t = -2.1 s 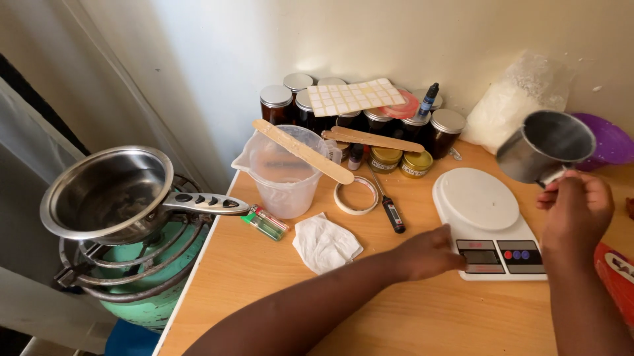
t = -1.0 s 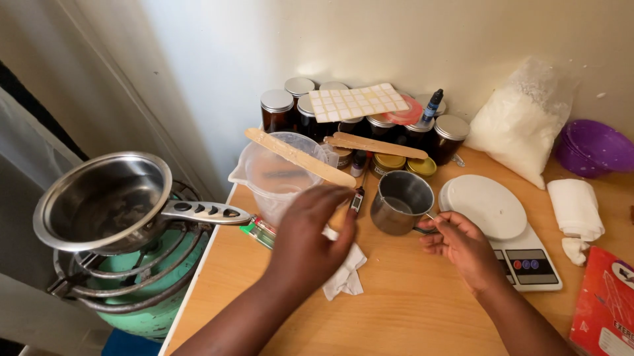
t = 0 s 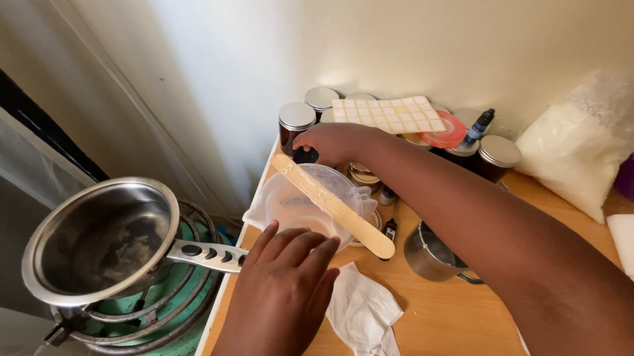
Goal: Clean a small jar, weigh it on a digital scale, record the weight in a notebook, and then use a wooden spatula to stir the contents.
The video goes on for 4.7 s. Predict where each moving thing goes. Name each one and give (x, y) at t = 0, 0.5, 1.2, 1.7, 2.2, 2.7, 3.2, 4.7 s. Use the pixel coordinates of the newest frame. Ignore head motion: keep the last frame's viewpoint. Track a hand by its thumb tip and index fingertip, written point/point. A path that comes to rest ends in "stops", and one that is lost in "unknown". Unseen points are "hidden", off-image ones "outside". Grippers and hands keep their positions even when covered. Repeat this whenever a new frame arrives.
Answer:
small black jar of white wax: (305, 160) (302, 161) (310, 162) (308, 160) (308, 157) (308, 154) (459, 225) outside
black round jar lid: (305, 155) (302, 157) (310, 159) (308, 157) (308, 153) (308, 148) (471, 198) (430, 347)
left hand: (335, 273)/(337, 243) (332, 271)/(331, 247) (340, 267)/(333, 248) (334, 257)/(324, 224) (334, 258)/(324, 225) (358, 284)/(330, 233) (416, 338)/(408, 285) outside
right hand: (305, 174)/(293, 149) (309, 164)/(304, 167) (322, 167)/(320, 165) (320, 164)/(320, 165) (312, 172)/(302, 171) (309, 166)/(295, 144) (458, 218)/(447, 173) (407, 345)/(414, 332)

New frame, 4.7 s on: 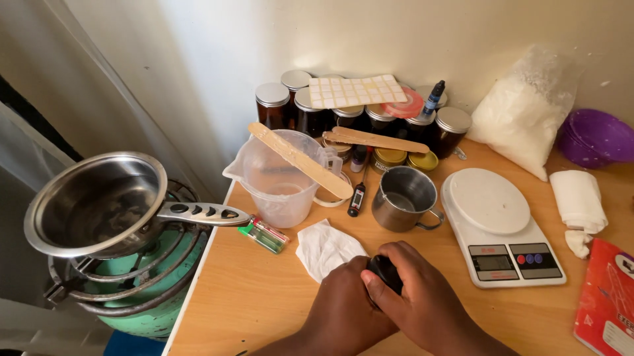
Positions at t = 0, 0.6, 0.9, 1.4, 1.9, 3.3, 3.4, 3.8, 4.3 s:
small black jar of white wax: (376, 283) (368, 266) (364, 266) (359, 255) (360, 255) (359, 253) (358, 252) (356, 250) (352, 248)
black round jar lid: (385, 272) (406, 255) (392, 283) (379, 287) stops
left hand: (392, 299)/(378, 291) (387, 294)/(382, 240) (386, 287)/(377, 236) (381, 273)/(371, 230) (382, 271)/(370, 229) (370, 267)/(369, 230) (377, 271)/(366, 228) (372, 269)/(362, 226) (360, 271)/(347, 229)
right hand: (368, 274)/(375, 267) (410, 233)/(389, 240) (387, 252)/(401, 272) (388, 288)/(365, 247) (386, 289)/(364, 246) (377, 290)/(353, 253) (384, 284)/(364, 239) (393, 279)/(374, 249) (456, 233)/(472, 201)

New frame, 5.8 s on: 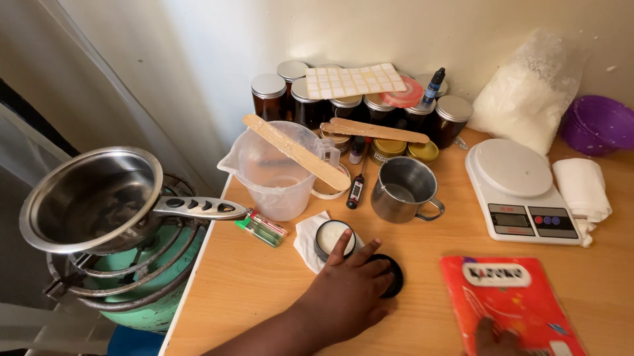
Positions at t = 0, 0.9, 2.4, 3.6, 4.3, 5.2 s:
red exercise book: (507, 307) (461, 295) (483, 288) (428, 293) (432, 266) (440, 262)
blue ballpoint pen: hidden hidden hidden (461, 295) (461, 295) (535, 247)
left hand: (392, 308)/(389, 279) outside (386, 294)/(393, 205) (332, 285)/(341, 289) (337, 257)/(348, 252) (374, 333)/(398, 326)
right hand: (458, 353)/(483, 315) (516, 316)/(526, 334) outside/(495, 327) (465, 223)/(486, 225) (484, 207)/(501, 215) (532, 257)/(530, 262)

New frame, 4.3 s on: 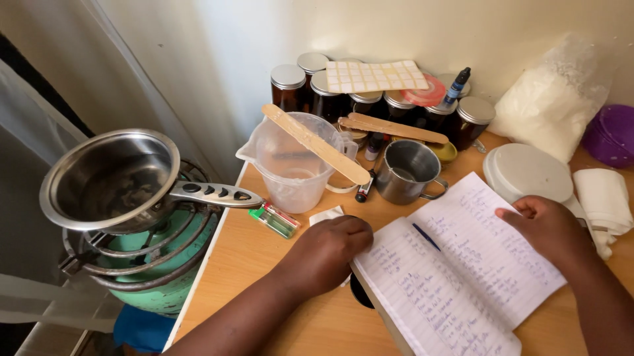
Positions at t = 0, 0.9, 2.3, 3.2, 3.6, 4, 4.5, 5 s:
blue ballpoint pen: (432, 242) (554, 256) (570, 251) (580, 294) (580, 308) (585, 298) stops
left hand: (351, 254)/(363, 250) (386, 333)/(411, 328) (390, 331)/(409, 326) (403, 304)/(411, 296) (403, 305)/(410, 298) (404, 313)/(423, 308) (409, 333)/(423, 327) (411, 332)/(422, 325)
right hand: (500, 213)/(518, 222) (547, 266)/(545, 271) (565, 258)/(551, 252) (540, 283)/(530, 280) (509, 298)/(507, 301) (521, 289)/(519, 298) (532, 287)/(524, 290) (509, 294)/(512, 300)

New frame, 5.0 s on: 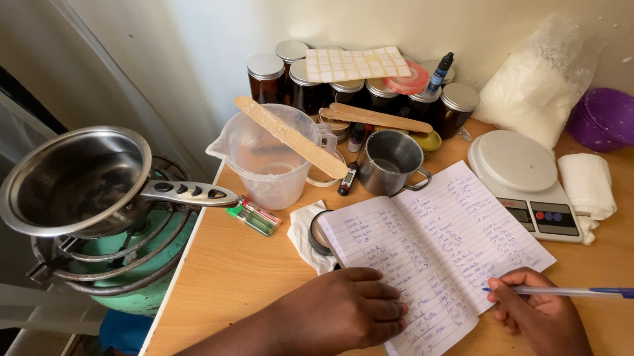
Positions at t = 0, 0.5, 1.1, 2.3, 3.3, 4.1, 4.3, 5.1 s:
blue ballpoint pen: (561, 291) (560, 282) (561, 282) (562, 284) (565, 283) stops

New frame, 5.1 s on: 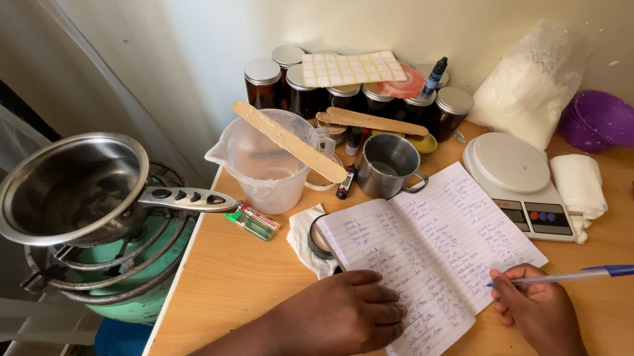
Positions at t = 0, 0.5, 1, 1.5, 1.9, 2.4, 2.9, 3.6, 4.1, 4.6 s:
right hand: (491, 274)/(497, 286) (499, 267)/(504, 281) (494, 270)/(502, 284) (483, 286)/(493, 299) (479, 287)/(490, 301) (479, 286)/(491, 303) (482, 284)/(493, 299) (485, 283)/(496, 300) (487, 284)/(497, 299) (489, 280)/(500, 296)

